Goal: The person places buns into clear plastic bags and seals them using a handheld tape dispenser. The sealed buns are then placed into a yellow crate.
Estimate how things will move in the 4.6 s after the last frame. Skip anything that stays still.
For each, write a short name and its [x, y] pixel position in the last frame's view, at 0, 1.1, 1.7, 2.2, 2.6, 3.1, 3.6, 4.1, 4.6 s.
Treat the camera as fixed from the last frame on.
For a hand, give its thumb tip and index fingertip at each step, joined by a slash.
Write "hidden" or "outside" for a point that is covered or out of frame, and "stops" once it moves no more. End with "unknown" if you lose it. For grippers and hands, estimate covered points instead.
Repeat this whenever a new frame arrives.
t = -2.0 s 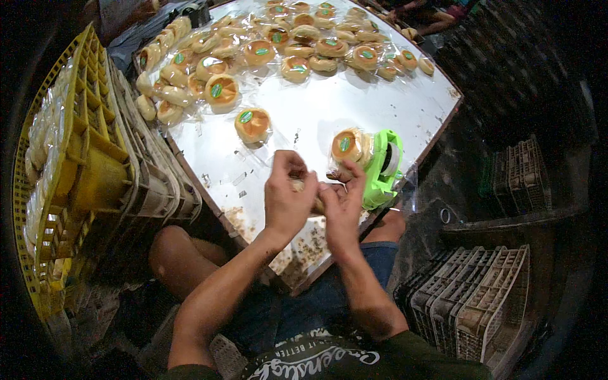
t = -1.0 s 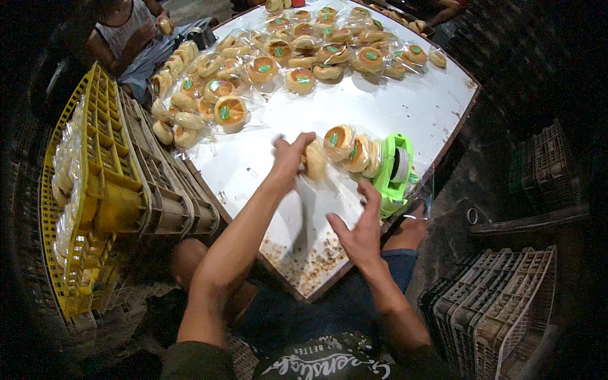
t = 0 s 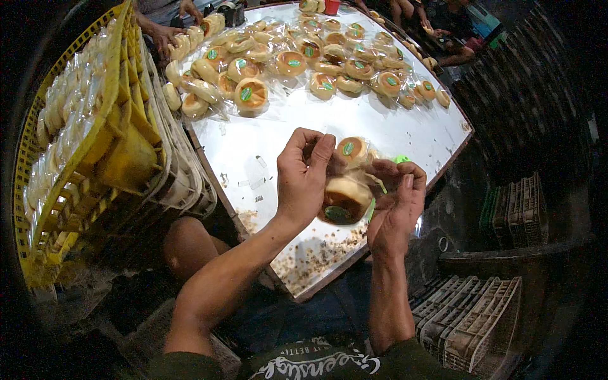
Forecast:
bun in clear plastic bag: [344, 199] [348, 222] [338, 210] [337, 211] [332, 216] [330, 146] stops
bun in clear plastic bag: [251, 95] [251, 95] [251, 95] [251, 95] [251, 95] [259, 94] [346, 177] [362, 222] [359, 215]
left hand: [325, 137]/[328, 147] [356, 196]/[347, 167] [336, 185]/[324, 179] [338, 186]/[328, 180] [339, 180]/[330, 160] [277, 120]/[276, 94] [329, 142]/[323, 150] [349, 171]/[346, 175] [361, 183]/[359, 180]
right hand: [409, 174]/[398, 168] [362, 200]/[369, 189] [398, 208]/[405, 206] [375, 209]/[368, 212] [348, 200]/[347, 188] [386, 188]/[391, 183] [344, 188]/[364, 170] [413, 187]/[404, 185] [366, 203]/[384, 179]

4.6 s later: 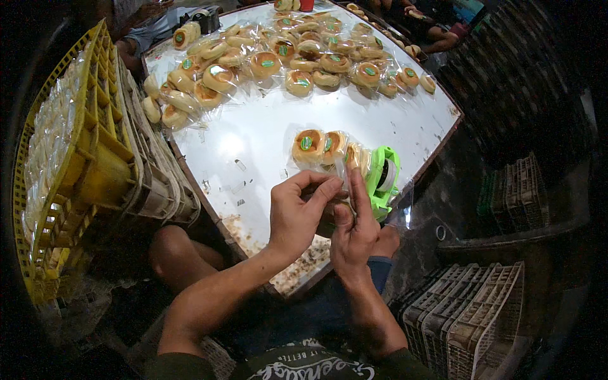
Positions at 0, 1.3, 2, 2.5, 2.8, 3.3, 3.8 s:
bun in clear plastic bag: [329, 215] [315, 201] [299, 182] [313, 140] [298, 148] stops
bun in clear plastic bag: [298, 83] [298, 83] [298, 83] [298, 83] [300, 80] [310, 153] [317, 197]
left hand: [331, 181]/[332, 178] [312, 178]/[299, 159] [303, 155]/[292, 143] [325, 133]/[294, 130] [274, 106]/[258, 118] [288, 120]/[290, 127] [282, 138]/[286, 145]
right hand: [339, 202]/[355, 175] [387, 202]/[383, 209] [311, 178]/[311, 173] [329, 107]/[334, 103] [286, 91]/[296, 81] [330, 137]/[333, 132] [365, 158]/[364, 153]

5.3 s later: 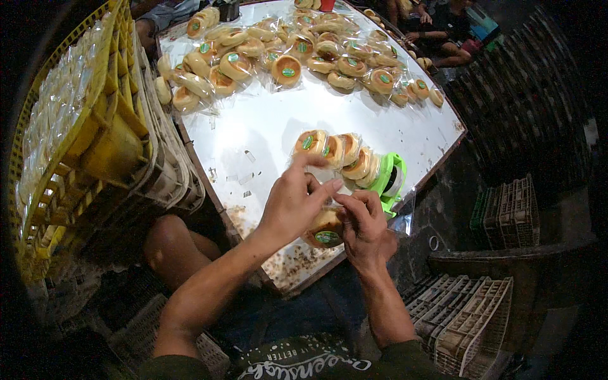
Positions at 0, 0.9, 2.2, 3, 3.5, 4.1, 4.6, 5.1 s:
bun in clear plastic bag: [325, 228] [325, 202] [297, 143] stops
bun in clear plastic bag: [286, 69] [286, 69] [293, 67] [335, 156] [336, 215] [308, 191] [325, 216] [323, 212]
left hand: [336, 186]/[321, 162] [325, 179]/[316, 175] [316, 114]/[298, 112] [307, 141]/[306, 149] [318, 155]/[311, 157] [329, 179]/[324, 174] [337, 189]/[323, 152] [335, 192]/[319, 159]
right hand: [343, 208]/[344, 194] [391, 205]/[389, 210] [296, 76]/[310, 73] [370, 163]/[364, 168] [384, 170]/[378, 168] [327, 194]/[328, 179] [343, 198]/[348, 182] [359, 196]/[373, 175]

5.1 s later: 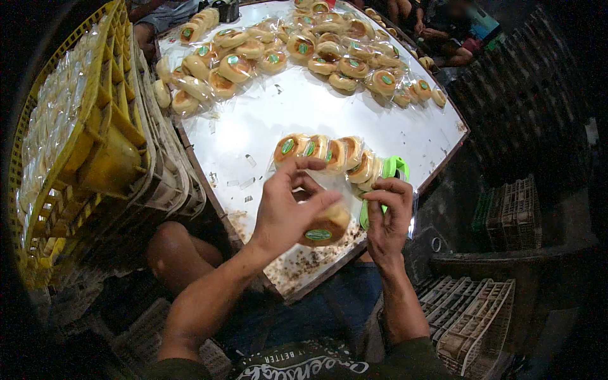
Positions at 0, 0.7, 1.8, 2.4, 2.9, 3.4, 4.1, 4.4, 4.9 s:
bun in clear plastic bag: [324, 223] [318, 195] [316, 218] [309, 219] [290, 148] [287, 150] [307, 158] [302, 161] [293, 168]
beige plastic crate: [483, 325] [483, 325] [483, 325] [483, 325] [483, 325] [473, 337] hidden hidden hidden
left hand: [336, 200]/[320, 166] [318, 187]/[311, 185] [316, 194]/[308, 181] [305, 174]/[295, 163] [299, 143]/[272, 134] [286, 138]/[283, 141] [298, 136]/[293, 135] [277, 146]/[266, 139] [300, 141]/[273, 125]
right hand: [361, 202]/[374, 181] [335, 188]/[339, 184] [327, 205]/[340, 190] [316, 193]/[318, 183] [452, 238]/[465, 233] [466, 341]/[474, 346] unknown

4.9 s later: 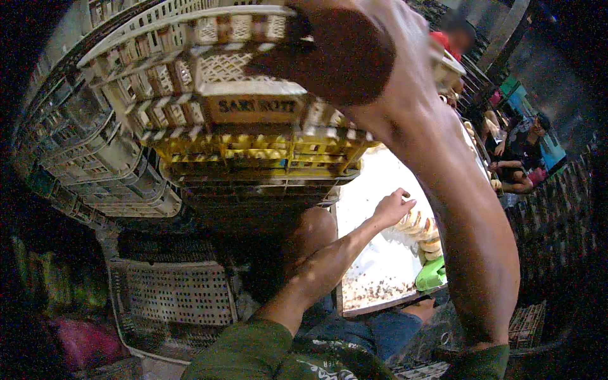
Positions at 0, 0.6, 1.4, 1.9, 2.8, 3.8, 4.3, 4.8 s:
bun in clear plastic bag: [429, 231] [429, 231] [424, 150] [384, 19] [355, 53] hidden hidden hidden
bun in clear plastic bag: [422, 226] [422, 226] [415, 128] outside [336, 48] hidden hidden hidden
bun in clear plastic bag: [414, 223] [414, 223] [437, 200] outside [318, 42] hidden hidden hidden
bun in clear plastic bag: [406, 221] [406, 221] [431, 198] outside [299, 36] hidden hidden hidden
bun in clear plastic bag: [396, 218] [394, 207] [348, 119] outside hidden hidden hidden hidden
beige plastic crate: [252, 81] [354, 63] stops
bun in clear plastic bag: hidden hidden hidden hidden hidden [381, 224] [411, 250] [425, 226]
bun in clear plastic bag: hidden hidden hidden hidden hidden [378, 216] [414, 235] [414, 235]
left hand: [410, 203]/[394, 186] [406, 223]/[401, 184] [424, 203]/[437, 179] outside [431, 147]/[445, 95] [366, 229]/[369, 212] [420, 232]/[413, 236] [424, 236]/[425, 223]
right hand: [268, 41]/[307, 26] [430, 175]/[443, 161] [438, 205]/[441, 190] outside [415, 167]/[417, 148] [391, 258]/[405, 250] [430, 251]/[430, 246] [418, 243]/[450, 225]

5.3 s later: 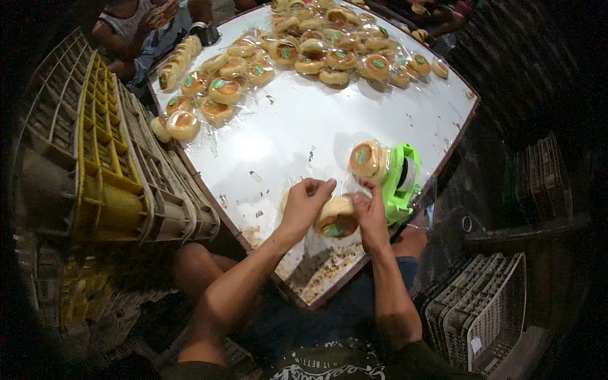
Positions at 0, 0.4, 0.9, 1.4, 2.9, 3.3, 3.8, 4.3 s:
bun in clear plastic bag: [336, 218] [335, 195] [338, 223] [337, 214] [343, 211] [341, 203] [341, 171] [349, 163]
bun in clear plastic bag: [289, 201] [289, 201] [289, 201] [289, 201] [289, 201] [289, 201] [289, 201] [305, 203]
left hand: [324, 178]/[326, 183] [334, 188]/[334, 185] [316, 164]/[319, 167] [330, 174]/[332, 177] [347, 183]/[331, 181] [338, 172]/[324, 172] [338, 149]/[328, 145] [330, 181]/[299, 151]
right hand: [354, 191]/[362, 180] [353, 191]/[353, 191] [393, 181]/[384, 178] [340, 197]/[349, 172] [407, 196]/[409, 202] [379, 211]/[375, 216] [350, 177]/[352, 166] [372, 232]/[375, 225]

